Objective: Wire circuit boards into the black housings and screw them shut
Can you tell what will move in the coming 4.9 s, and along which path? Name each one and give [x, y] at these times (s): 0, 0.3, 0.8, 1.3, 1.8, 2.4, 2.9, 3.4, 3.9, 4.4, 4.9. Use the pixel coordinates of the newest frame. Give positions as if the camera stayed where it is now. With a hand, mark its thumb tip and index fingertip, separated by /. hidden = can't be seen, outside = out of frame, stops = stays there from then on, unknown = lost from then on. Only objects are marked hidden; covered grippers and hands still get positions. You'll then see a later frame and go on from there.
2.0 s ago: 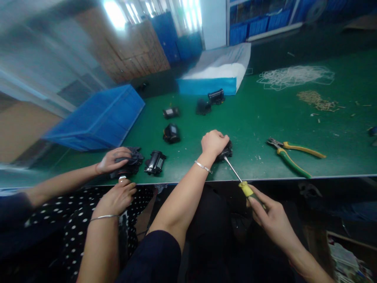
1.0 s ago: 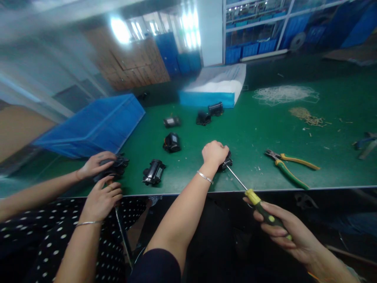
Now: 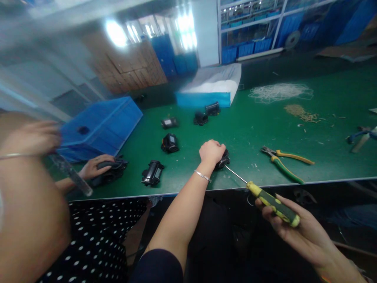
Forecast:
yellow and black screwdriver: [256, 190] [252, 195] [247, 194] [252, 186] [275, 177] [247, 169] [252, 159] [248, 159] [241, 158] [272, 160] [256, 202]
black plastic housing: [223, 160] [223, 159] [224, 159] [224, 159] [222, 159] [224, 161] [224, 159] [222, 160] [214, 160] [213, 165] [212, 161]
round black cap: hidden hidden hidden hidden hidden hidden hidden [244, 170] [246, 166] [248, 162] [248, 162]
left hand: [223, 146]/[220, 149] [223, 145]/[220, 149] [223, 146]/[220, 149] [223, 145]/[220, 148] [225, 142]/[221, 148] [226, 164]/[224, 156] [226, 164]/[223, 155] [226, 164]/[221, 155] [215, 149]/[211, 149] [220, 150]/[216, 153] [217, 144]/[214, 153]
right hand: [274, 201]/[259, 196] [266, 206]/[256, 199] [258, 209]/[252, 191] [265, 199]/[264, 179] [273, 190]/[270, 180] [248, 178]/[246, 165] [250, 172]/[247, 154] [252, 172]/[248, 155] [236, 171]/[241, 158] [266, 173]/[263, 161] [269, 214]/[257, 197]

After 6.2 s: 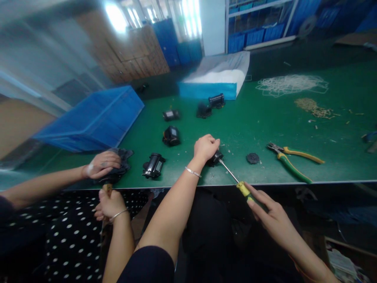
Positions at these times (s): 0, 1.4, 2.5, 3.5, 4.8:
yellow and black screwdriver: [242, 187] [240, 189] [242, 188] [251, 179] [231, 164]
right hand: [250, 200]/[247, 182] [243, 201]/[243, 183] [251, 202]/[245, 188] [264, 193]/[258, 175] [235, 174]/[230, 152]

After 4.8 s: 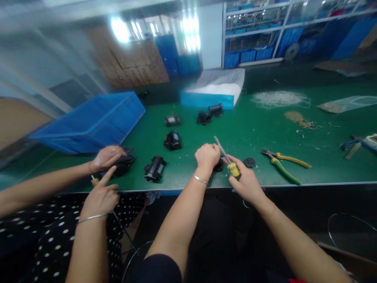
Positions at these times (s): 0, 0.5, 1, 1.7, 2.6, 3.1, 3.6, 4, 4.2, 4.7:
yellow and black screwdriver: [231, 166] [246, 162] [236, 161] [291, 151] hidden hidden [292, 147] [301, 148] stops
black plastic housing: [218, 164] [220, 163] [218, 163] [216, 160] [210, 161] [210, 161] [214, 162] [205, 125] [200, 122] [200, 122]
round black cap: [249, 163] [249, 163] [249, 163] [249, 163] [254, 149] hidden hidden hidden hidden hidden
small black ring part: hidden hidden [228, 167] [243, 159] hidden hidden hidden hidden hidden hidden
white-framed circuit board with wires: [372, 142] [372, 142] [372, 142] [372, 142] [372, 142] [372, 142] [372, 142] [372, 142] [372, 142] outside
left hand: [215, 144]/[213, 150] [215, 144]/[214, 150] [215, 144]/[213, 150] [220, 142]/[214, 149] [260, 155]/[249, 146] [108, 84]/[84, 83] [219, 169]/[232, 149] [203, 130]/[215, 121] [224, 141]/[232, 127] [253, 154]/[257, 141]
right hand: [235, 176]/[230, 155] [238, 172]/[236, 154] [228, 171]/[231, 157] [274, 154]/[275, 147] unknown

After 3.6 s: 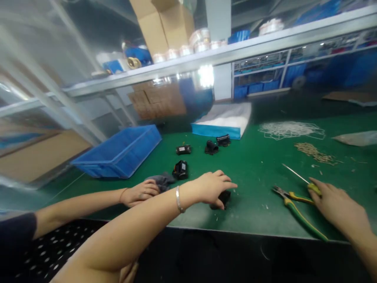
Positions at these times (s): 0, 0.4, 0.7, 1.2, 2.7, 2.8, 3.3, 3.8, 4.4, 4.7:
yellow and black screwdriver: [312, 186] [323, 190] stops
black plastic housing: [221, 198] [213, 155] [209, 153] stops
green and yellow cutting pliers: [295, 207] [295, 207] [295, 207] [295, 207] [295, 207] [295, 207] [295, 207] [297, 207] [258, 237] [265, 228]
black housing with blue battery: outside outside outside outside [259, 199] [251, 198] stops
white-framed circuit board with wires: outside outside outside outside [224, 210] [223, 210] [225, 208] stops
left hand: [225, 208]/[239, 186] [211, 161]/[222, 153] [232, 174]/[240, 161] [262, 193]/[266, 178] [225, 204]/[223, 200] [225, 204]/[223, 200] [226, 196]/[227, 190] [223, 191]/[222, 187] [226, 195]/[227, 193] [226, 196]/[226, 192]
right hand: [310, 191]/[309, 180] [337, 187]/[340, 173] outside outside [268, 189]/[268, 181] [275, 192]/[276, 181] [330, 200]/[338, 189] [298, 214]/[305, 196] [270, 235]/[255, 228] [272, 227]/[259, 222]

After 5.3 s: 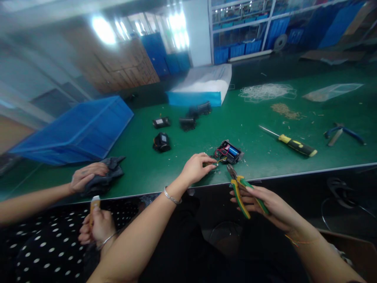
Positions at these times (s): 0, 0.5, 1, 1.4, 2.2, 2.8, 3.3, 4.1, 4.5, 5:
green and yellow cutting pliers: [240, 186] [235, 182] [232, 181] [232, 181] [228, 179] [257, 163] [273, 148] stops
black housing with blue battery: [229, 153] [229, 153] [229, 153] [229, 153] [229, 153] [229, 153] [229, 153] [238, 142] [208, 140] [202, 139]
white-framed circuit board with wires: [206, 163] [201, 160] [200, 160] [200, 160] [200, 160] [200, 160] [206, 163] [213, 176] [210, 173] [210, 171]
left hand: [216, 166]/[218, 163] [220, 164]/[219, 165] [218, 166]/[217, 167] [218, 168]/[217, 169] [217, 168]/[217, 170] [218, 161]/[212, 170] [217, 169]/[213, 154] [224, 168]/[225, 154] [218, 154]/[210, 128] [213, 151]/[205, 127]
right hand: [248, 188]/[237, 186] [237, 184]/[231, 189] [233, 182]/[227, 187] [231, 182]/[226, 184] [228, 184]/[225, 181] [255, 169]/[253, 160] [239, 156]/[242, 139] [239, 149]/[242, 129] [214, 153]/[216, 133] [210, 146]/[209, 147]

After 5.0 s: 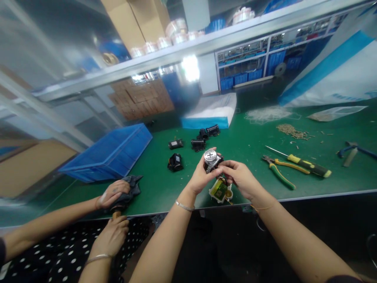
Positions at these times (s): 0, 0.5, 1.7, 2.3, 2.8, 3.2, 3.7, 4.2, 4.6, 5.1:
black housing with blue battery: [213, 161] [210, 161] [205, 167] [206, 166] [208, 168] [207, 166] [207, 166] [210, 170] [211, 172] [217, 174]
white-framed circuit board with wires: [221, 190] [221, 189] [235, 186] [241, 185] [248, 199] [257, 202] [250, 236] [253, 193] [247, 156] [240, 159]
left hand: [222, 171]/[215, 149] [220, 165]/[212, 155] [209, 160]/[209, 159] [210, 158]/[210, 158] [211, 160]/[211, 159] [212, 161]/[212, 160] [212, 161]/[212, 161] [206, 156]/[210, 157] [210, 158]/[214, 161] [218, 164]/[220, 164]
right hand: [219, 166]/[219, 167] [219, 168]/[223, 172] [219, 164]/[219, 165] [216, 181]/[221, 190] [233, 178]/[233, 179] [225, 189]/[229, 200] [229, 197]/[233, 212] [243, 172]/[241, 180] [241, 151]/[240, 144] [220, 179]/[228, 183]

